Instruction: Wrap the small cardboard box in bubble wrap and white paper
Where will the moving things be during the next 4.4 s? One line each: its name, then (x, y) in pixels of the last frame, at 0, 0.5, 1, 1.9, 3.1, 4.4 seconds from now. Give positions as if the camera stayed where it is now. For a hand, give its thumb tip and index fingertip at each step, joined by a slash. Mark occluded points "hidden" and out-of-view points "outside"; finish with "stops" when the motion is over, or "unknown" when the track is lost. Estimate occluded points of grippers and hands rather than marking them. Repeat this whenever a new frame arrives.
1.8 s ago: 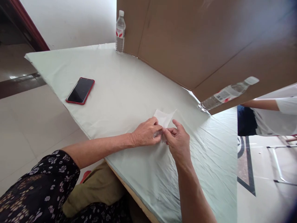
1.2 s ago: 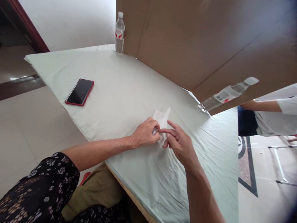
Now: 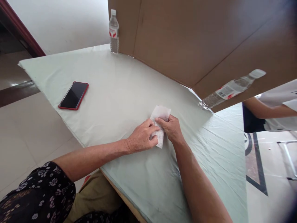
translucent white bubble wrap sheet: (160, 124) (162, 135) (155, 140) (156, 138) (155, 139) (154, 131)
left hand: (155, 136)/(160, 132) (155, 136)/(157, 121) (148, 141)/(156, 133) (153, 140)/(157, 135) (155, 138)/(159, 134) (149, 139)/(154, 117)
right hand: (156, 119)/(159, 120) (159, 134)/(156, 133) (158, 142)/(155, 131) (156, 139)/(156, 135) (160, 130)/(159, 128) (149, 137)/(162, 119)

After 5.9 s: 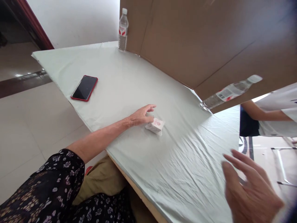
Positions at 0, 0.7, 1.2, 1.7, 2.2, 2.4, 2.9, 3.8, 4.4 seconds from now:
small cardboard box with red logo: (156, 125) (158, 124) (158, 130) (151, 135) (151, 131) (158, 133) (159, 132) (161, 124) (198, 132)
translucent white bubble wrap sheet: (155, 126) (157, 126) (160, 126) (160, 130) (158, 125) (165, 122) (165, 123) (163, 117) (162, 125)
left hand: (154, 120)/(156, 107) (156, 128)/(161, 111) (162, 127)/(163, 115) (164, 122)/(160, 120) (156, 119)/(160, 118) (159, 121)/(160, 120) (163, 128)/(158, 120) (157, 122)/(161, 112) (151, 125)/(151, 119)
right hand: (230, 166)/(231, 155) (161, 124)/(162, 122) (169, 115)/(166, 116) (182, 113)/(179, 115) (169, 117)/(171, 110) (176, 115)/(181, 110) (167, 119)/(175, 113) (172, 115)/(168, 114) (166, 134)/(163, 133)

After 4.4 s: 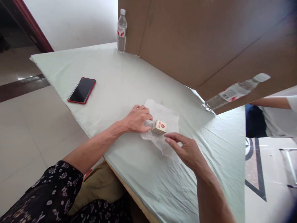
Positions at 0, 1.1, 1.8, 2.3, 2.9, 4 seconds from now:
small cardboard box with red logo: (160, 128) (160, 128) (160, 128) (182, 128) (161, 128) (159, 127)
translucent white bubble wrap sheet: (161, 128) (155, 129) (158, 130) (159, 130) (157, 128) (157, 128)
left hand: (149, 128)/(150, 122) (145, 136)/(154, 121) (148, 139)/(158, 120) stops
right hand: (165, 138)/(162, 136) (154, 142)/(161, 126) (195, 130)/(204, 123) (177, 131)/(186, 123) (161, 134)/(164, 124) (159, 133)/(161, 124)

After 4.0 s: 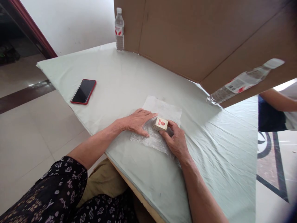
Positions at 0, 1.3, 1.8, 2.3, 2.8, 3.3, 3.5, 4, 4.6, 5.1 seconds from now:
translucent white bubble wrap sheet: (158, 125) (157, 123) (161, 117) stops
left hand: (148, 136)/(158, 115) (151, 128)/(163, 117) (160, 126)/(163, 123) (158, 129)/(158, 125) (160, 121)/(156, 122) (159, 123)/(158, 121) (158, 123)/(159, 118) (158, 121)/(159, 119) (158, 121)/(157, 121) (158, 120)/(157, 121)
right hand: (160, 130)/(163, 121) (160, 150)/(158, 147) (165, 136)/(163, 137) (169, 126)/(167, 128) (168, 121)/(168, 125) (167, 122)/(166, 124) (167, 122)/(167, 123) (167, 121)/(166, 124) (167, 121)/(166, 124) (161, 127)/(159, 127)

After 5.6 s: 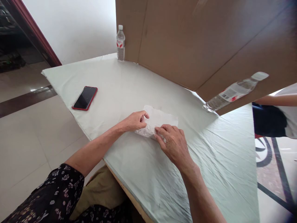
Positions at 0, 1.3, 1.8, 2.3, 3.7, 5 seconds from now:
small cardboard box with red logo: (154, 132) (155, 134) (159, 135) (159, 135) hidden hidden
translucent white bubble wrap sheet: (157, 123) (160, 122) (165, 124) (168, 130) (163, 123) (163, 123)
left hand: (144, 125)/(148, 120) (151, 124)/(146, 124) (156, 127)/(158, 128) (159, 131)/(161, 132) (160, 135)/(166, 124) (160, 133)/(166, 130)
right hand: (157, 134)/(155, 131) (156, 134)/(155, 131) (165, 134)/(161, 134) (185, 134)/(180, 132) (167, 130)/(169, 122) (168, 127)/(165, 119)

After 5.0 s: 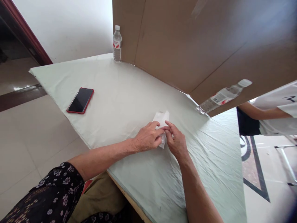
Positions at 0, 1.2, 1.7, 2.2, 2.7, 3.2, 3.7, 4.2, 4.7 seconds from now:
translucent white bubble wrap sheet: (161, 126) (163, 125) (163, 134) (159, 142) stops
left hand: (159, 136)/(164, 132) (159, 137)/(163, 137) (162, 138)/(163, 124) (153, 140)/(159, 135) (161, 146)/(159, 141) (160, 145)/(165, 136) (161, 145)/(167, 135) (160, 145)/(167, 132) (161, 144)/(166, 131)
right hand: (166, 130)/(163, 122) (163, 121)/(163, 121) (162, 134)/(161, 134) (159, 143)/(157, 137) (166, 138)/(162, 137) (165, 142)/(161, 137) (168, 141)/(163, 137) (169, 142)/(164, 140) (166, 143)/(164, 136)

